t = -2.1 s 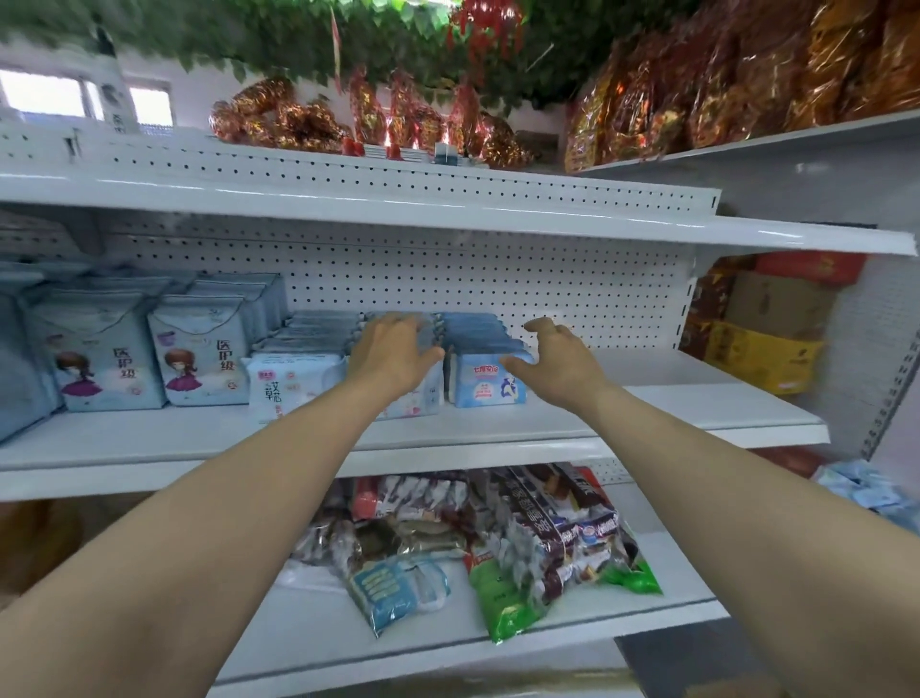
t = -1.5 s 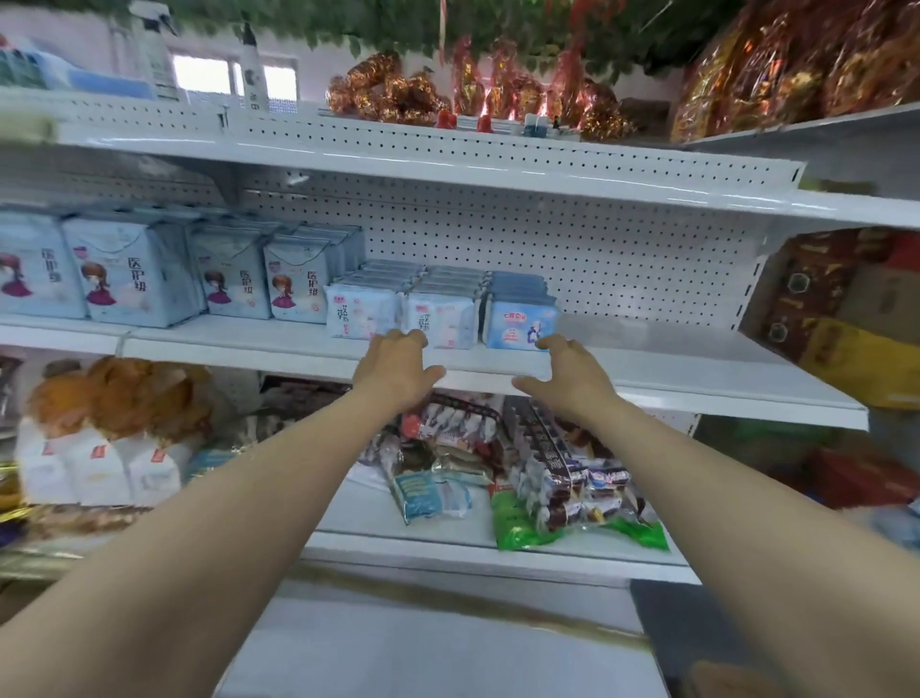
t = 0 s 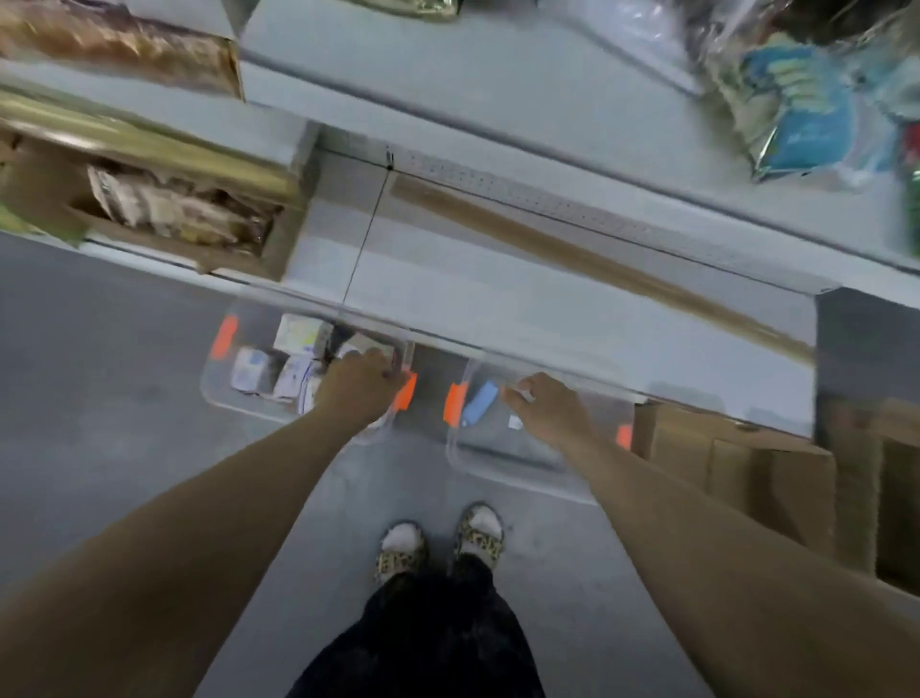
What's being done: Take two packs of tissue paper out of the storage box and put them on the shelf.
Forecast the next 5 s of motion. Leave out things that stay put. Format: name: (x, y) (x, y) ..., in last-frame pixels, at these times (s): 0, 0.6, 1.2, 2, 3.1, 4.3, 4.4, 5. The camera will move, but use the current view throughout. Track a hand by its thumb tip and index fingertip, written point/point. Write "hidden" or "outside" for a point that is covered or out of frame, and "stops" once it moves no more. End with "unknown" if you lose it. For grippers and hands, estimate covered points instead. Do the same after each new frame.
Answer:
blue tissue pack: (480, 403) (480, 403) (479, 420) (525, 399) hidden hidden hidden hidden
white and yellow tissue pack: (369, 397) (369, 397) (369, 395) (401, 377) hidden hidden hidden hidden
left hand: (404, 372)/(382, 372) (375, 397)/(347, 393) (386, 391)/(352, 390) (415, 367)/(410, 371) unknown
right hand: (505, 390)/(522, 390) (468, 397)/(486, 393) (472, 407)/(491, 408) (517, 401)/(530, 391) unknown

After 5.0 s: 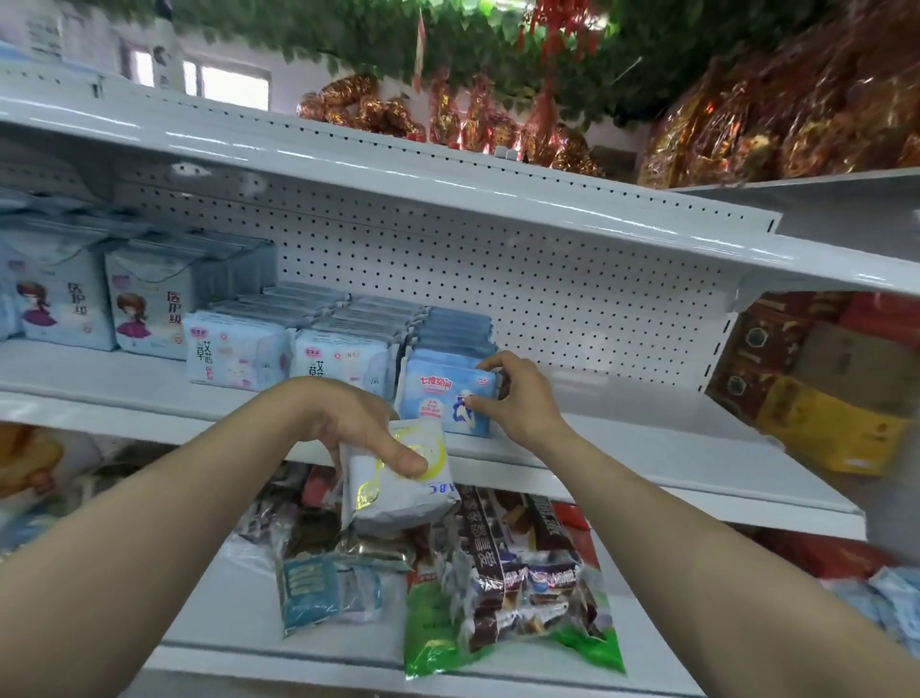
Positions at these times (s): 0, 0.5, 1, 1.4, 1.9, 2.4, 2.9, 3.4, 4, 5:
white and yellow tissue pack: (398, 474) (474, 471) (604, 432) (617, 394) (568, 358) (534, 353) (525, 349) stops
left hand: (423, 484)/(405, 461) (497, 473)/(475, 452) (606, 439)/(599, 410) (606, 395)/(602, 368) (559, 360)/(560, 332) (529, 353)/(521, 321) (522, 351)/(507, 320) (516, 349)/(500, 320) (513, 331)/(502, 294) (457, 372)/(408, 345)
right hand: (466, 403)/(481, 373) (505, 392)/(516, 366) (641, 410)/(618, 383) (642, 384)/(635, 360) (585, 356)/(576, 323) (546, 353)/(546, 336) (534, 351)/(539, 329) (532, 349)/(537, 329) (534, 336)/(539, 301) (534, 375)/(548, 335)

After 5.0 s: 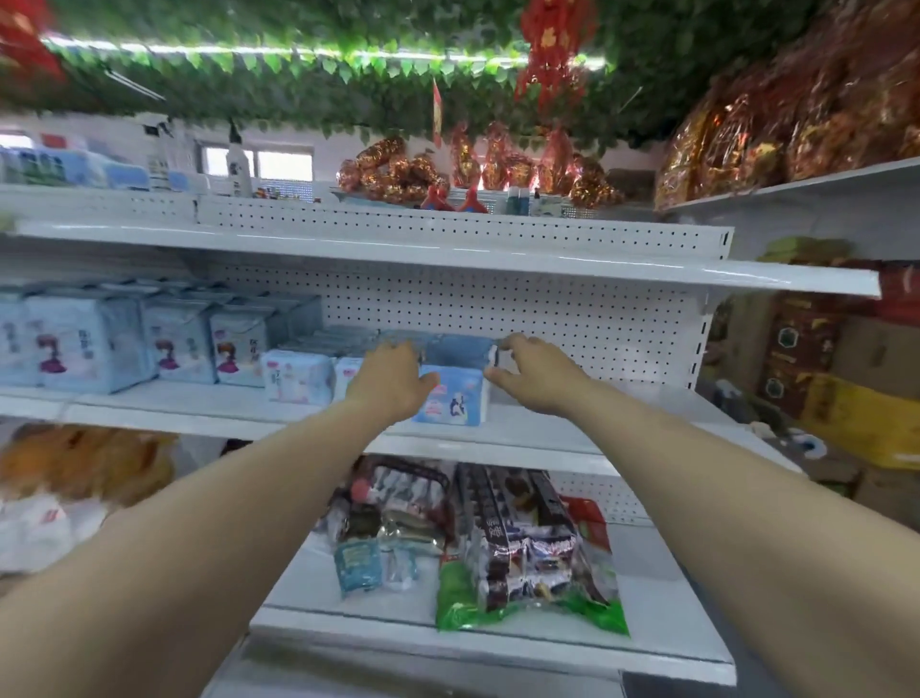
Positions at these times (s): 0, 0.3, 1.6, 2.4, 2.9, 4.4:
left hand: (434, 372)/(405, 358) (349, 429)/(306, 403) outside outside outside outside
right hand: (484, 370)/(501, 344) (427, 419)/(444, 381) (72, 545)/(128, 528) outside outside outside

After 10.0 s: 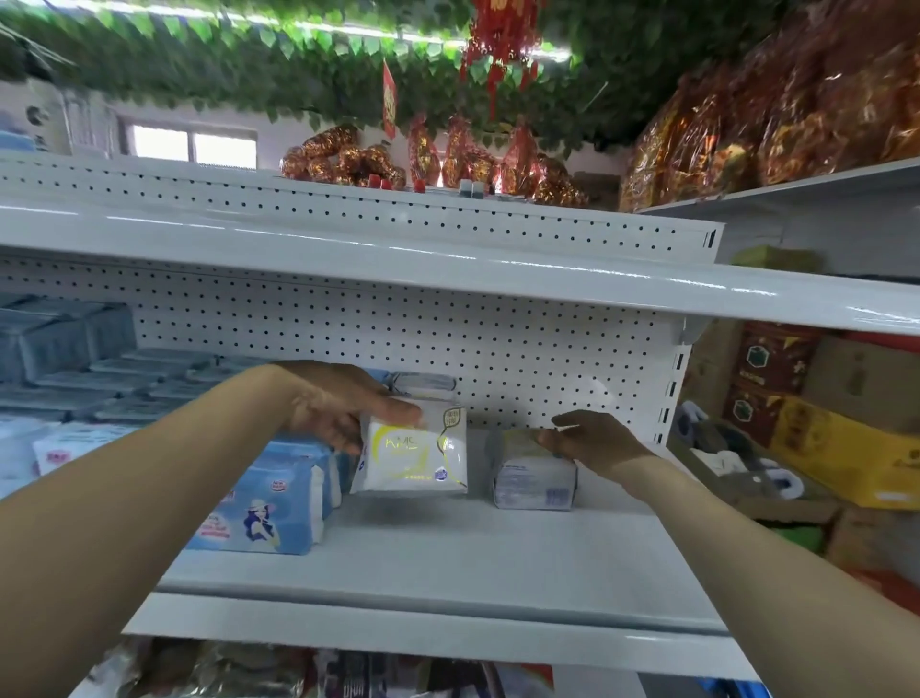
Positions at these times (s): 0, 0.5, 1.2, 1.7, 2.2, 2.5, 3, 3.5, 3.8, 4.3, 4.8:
white and yellow tissue pack: (413, 448) (380, 464) (381, 473) (381, 479) (384, 482) (383, 483) (381, 482) (382, 471) (384, 467) (423, 421) (430, 428)
white and yellow tissue pack: (533, 469) (492, 468) (492, 468) (492, 468) (492, 468) (492, 468) (492, 468) (492, 468) (492, 468) (492, 468) (522, 454)
left hand: (422, 426)/(414, 430) (388, 449)/(388, 434) (372, 454)/(380, 436) (380, 465)/(385, 440) (383, 464)/(386, 435) (385, 468)/(386, 439) (380, 463)/(383, 440) (379, 453)/(383, 435) (379, 445)/(387, 423) (416, 408)/(408, 398) (430, 428)/(424, 401)
right hand: (535, 431)/(549, 421) (425, 372)/(440, 364) (398, 406)/(425, 375) (409, 378)/(440, 362) (425, 369)/(440, 366) (423, 375)/(442, 351) (421, 414)/(437, 380) (428, 414)/(437, 387) (422, 393)/(436, 367) (508, 433)/(520, 424) (526, 467)/(521, 437)

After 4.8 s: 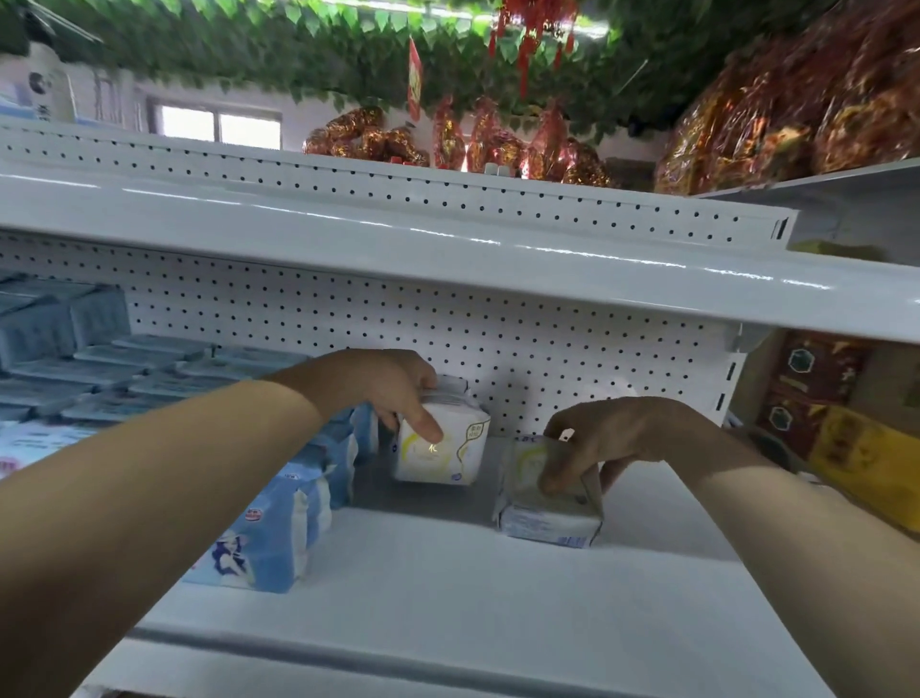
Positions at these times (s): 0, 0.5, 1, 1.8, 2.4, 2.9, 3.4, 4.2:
white and yellow tissue pack: (440, 442) (434, 437) (427, 435) (423, 437) stops
white and yellow tissue pack: (551, 492) (516, 439) (502, 423) (499, 421) (496, 419) stops
left hand: (440, 442)/(435, 407) (432, 443)/(431, 401) (422, 436)/(418, 393) (453, 432)/(460, 393) (433, 442)/(450, 391) (405, 386)/(405, 335) (281, 421)/(259, 381) unknown
right hand: (551, 494)/(545, 454) (525, 453)/(522, 409) (514, 438)/(518, 387) (501, 429)/(512, 391) (498, 430)/(500, 378) (483, 391)/(514, 349) (392, 429)/(446, 387) unknown

